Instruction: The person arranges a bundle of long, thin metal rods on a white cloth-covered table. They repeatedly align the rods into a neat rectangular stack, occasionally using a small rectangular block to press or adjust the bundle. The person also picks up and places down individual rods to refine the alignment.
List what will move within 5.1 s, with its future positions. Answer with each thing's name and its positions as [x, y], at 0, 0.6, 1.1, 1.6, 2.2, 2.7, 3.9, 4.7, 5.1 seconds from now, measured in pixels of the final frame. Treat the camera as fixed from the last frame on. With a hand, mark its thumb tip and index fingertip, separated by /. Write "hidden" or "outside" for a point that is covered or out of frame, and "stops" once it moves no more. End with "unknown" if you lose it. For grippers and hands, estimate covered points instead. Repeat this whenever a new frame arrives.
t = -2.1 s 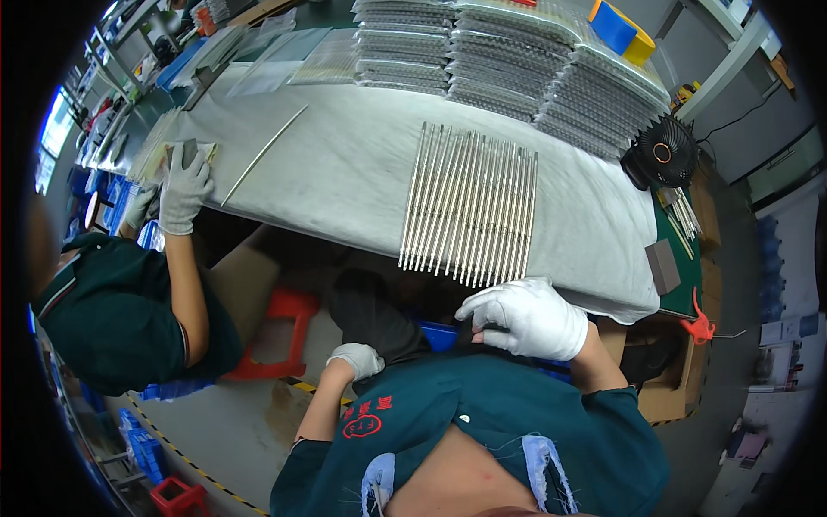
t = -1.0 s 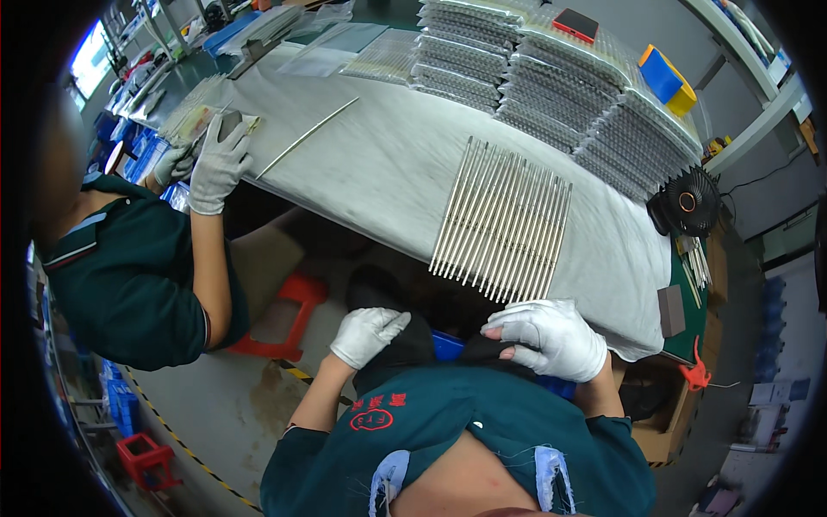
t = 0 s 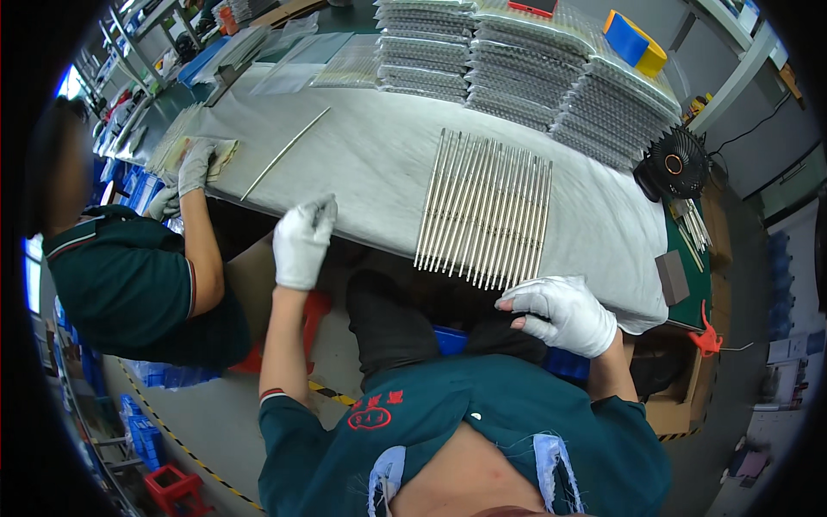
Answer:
thin metal rod: [283, 151] [327, 160] [425, 192] [425, 191] [425, 191] [425, 191] [425, 191] hidden hidden
thin metal rod: hidden hidden hidden hidden [290, 158] [290, 158] [298, 174] [419, 194] [419, 194]
left hand: [331, 209]/[324, 203] [324, 169]/[328, 168] [415, 213]/[423, 202] [371, 261]/[373, 247] [390, 325]/[371, 324] [402, 363]/[388, 371] [295, 212]/[292, 222] [404, 245]/[407, 262] [416, 245]/[414, 267]
right hand: [513, 326]/[508, 308] [507, 326]/[500, 309] [510, 332]/[503, 316] [577, 354]/[664, 264] [486, 353]/[485, 340] [513, 355]/[511, 347] [522, 305]/[517, 280] [519, 323]/[511, 297] [516, 327]/[507, 303]

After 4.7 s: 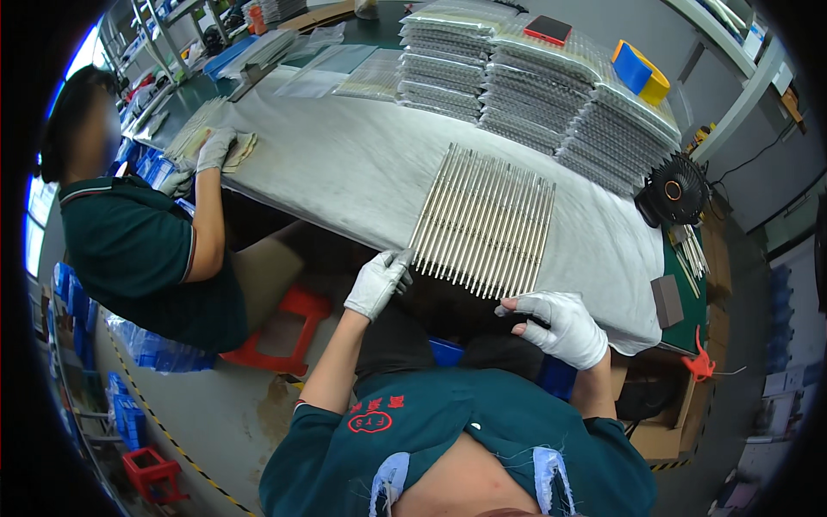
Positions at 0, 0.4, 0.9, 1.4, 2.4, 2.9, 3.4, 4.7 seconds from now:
left hand: [410, 252]/[411, 268] [421, 252]/[417, 273] [406, 263]/[412, 281] [333, 262]/[352, 272] [387, 343]/[374, 343] [390, 361]/[378, 360] [386, 363]/[373, 364] [376, 333]/[365, 343]
right hand: [513, 330]/[507, 305] [510, 333]/[503, 310] [508, 334]/[500, 312] [519, 337]/[514, 324] [527, 334]/[521, 312] [627, 338]/[604, 334] [639, 346]/[607, 345] [607, 261]/[595, 280]

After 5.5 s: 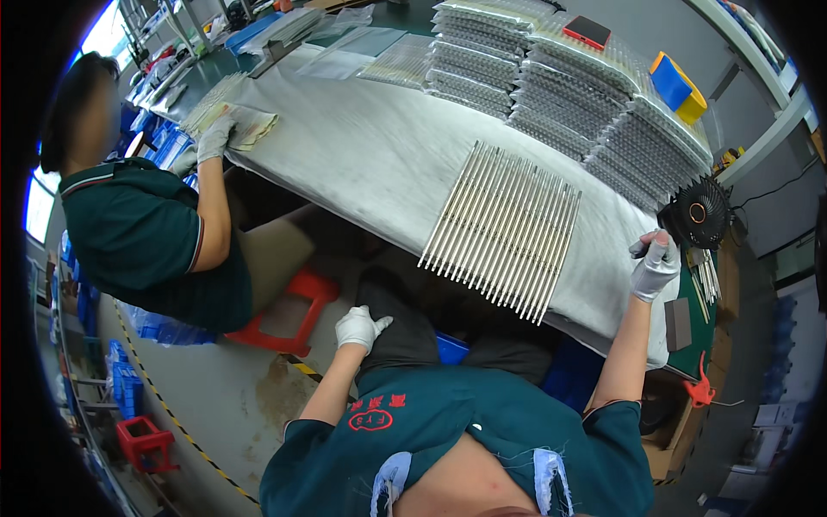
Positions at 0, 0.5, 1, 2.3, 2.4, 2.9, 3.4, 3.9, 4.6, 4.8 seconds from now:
left hand: [389, 319]/[365, 314] [385, 332]/[372, 331] [402, 301]/[410, 323] [381, 337]/[387, 325] [383, 336]/[389, 326] [394, 316]/[380, 321] [392, 315]/[379, 321] [392, 313]/[380, 320] [392, 312]/[380, 323] [403, 314]/[395, 334]
right hand: [660, 230]/[642, 243] [639, 229]/[626, 245] [634, 227]/[620, 244] [624, 227]/[614, 244] [624, 226]/[614, 243] [612, 219]/[608, 235] [636, 217]/[627, 240] [632, 217]/[637, 221] [669, 221]/[645, 242] [672, 227]/[648, 251]

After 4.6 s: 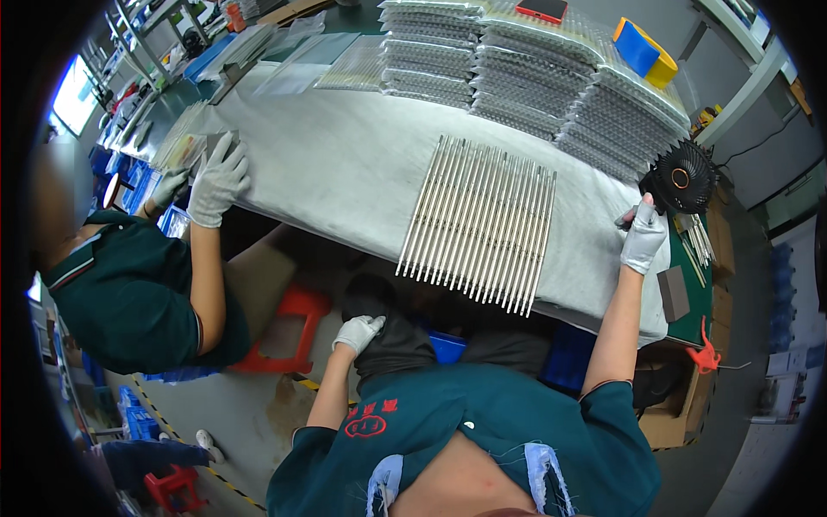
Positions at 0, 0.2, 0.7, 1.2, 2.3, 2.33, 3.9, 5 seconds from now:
thin metal rod: hidden hidden [305, 155] [333, 162] [415, 197] [416, 196] hidden hidden
bundle of thin metal rods: [481, 222] [481, 222] [481, 222] [481, 222] [480, 221] [480, 221] [495, 237] [494, 237]
left hand: [384, 318]/[374, 330] [394, 320]/[390, 340] [363, 217]/[366, 221] [335, 166]/[337, 160] [415, 285]/[410, 218] [416, 282]/[412, 217] [558, 351]/[585, 306] [536, 352]/[561, 305]
right hand: [653, 193]/[630, 217] [656, 199]/[634, 225] [632, 207]/[619, 232] [628, 204]/[616, 230] [474, 99]/[454, 111] [467, 90]/[448, 104] [558, 128]/[521, 138] [550, 136]/[519, 138]

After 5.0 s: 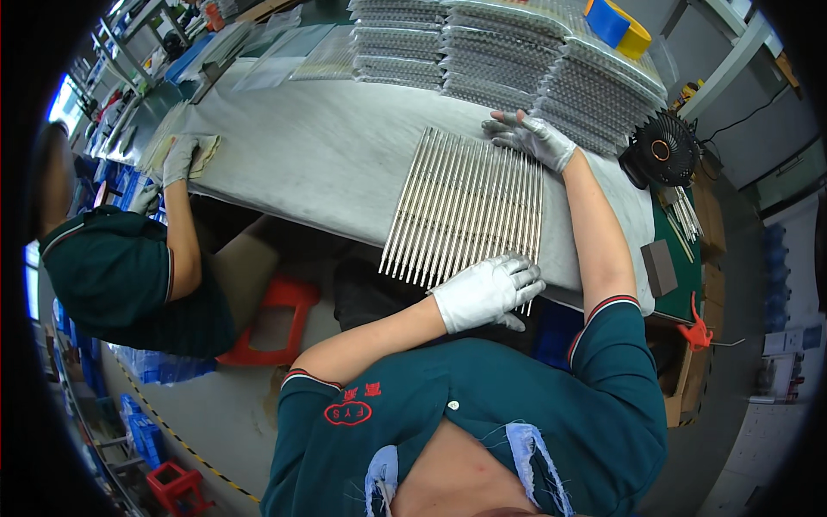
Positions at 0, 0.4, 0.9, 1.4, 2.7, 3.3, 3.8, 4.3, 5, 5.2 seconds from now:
gray rectangular sanding block: [659, 268] [659, 268] [659, 268] [658, 267] [508, 180] [462, 183] [486, 190] [466, 173] [465, 196] [470, 204]
left hand: [516, 330]/[539, 281] [477, 311]/[491, 245] [468, 331]/[479, 290] [384, 292]/[374, 267] [456, 303]/[463, 262] [461, 305]/[462, 265] stops
right hand: [521, 111]/[491, 117] [505, 105]/[479, 114] [555, 166]/[554, 133] [654, 287]/[676, 260] [508, 217]/[521, 162] [481, 225]/[462, 187] [503, 231]/[488, 189] [486, 212]/[473, 171] [486, 237]/[469, 194] [490, 243]/[471, 203]

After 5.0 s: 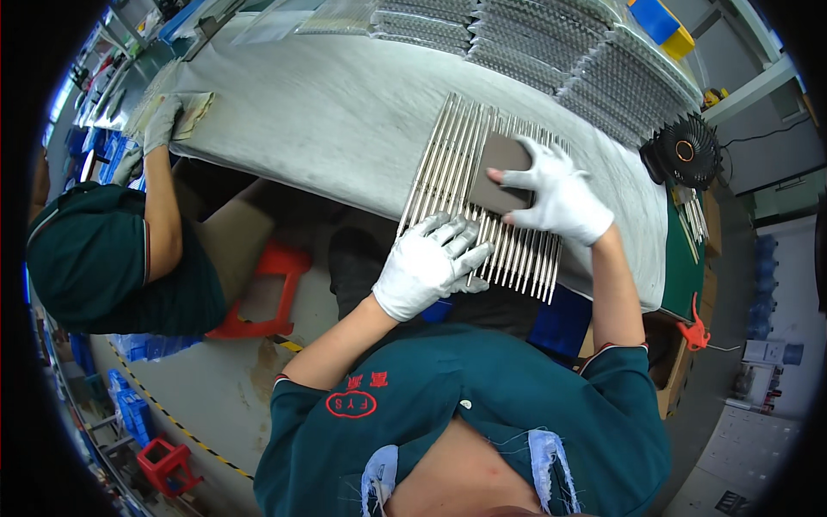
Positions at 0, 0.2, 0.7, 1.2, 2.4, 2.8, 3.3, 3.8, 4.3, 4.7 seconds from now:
gray rectangular sanding block: [503, 174] [509, 184] [511, 191] [598, 187] [688, 291] stops
left hand: [481, 285]/[484, 245] [480, 286]/[483, 246] [481, 283]/[485, 243] [477, 289]/[485, 240] [446, 279]/[452, 200] [450, 280]/[457, 201] [456, 276]/[458, 201] stops
right hand: [509, 217]/[494, 170] [514, 225]/[496, 180] [513, 234]/[505, 185] [585, 224]/[605, 175] [580, 246]/[606, 200] [504, 249]/[515, 197] [479, 291]/[486, 228] [468, 282]/[471, 227] [465, 295]/[469, 234] [464, 291]/[474, 230]

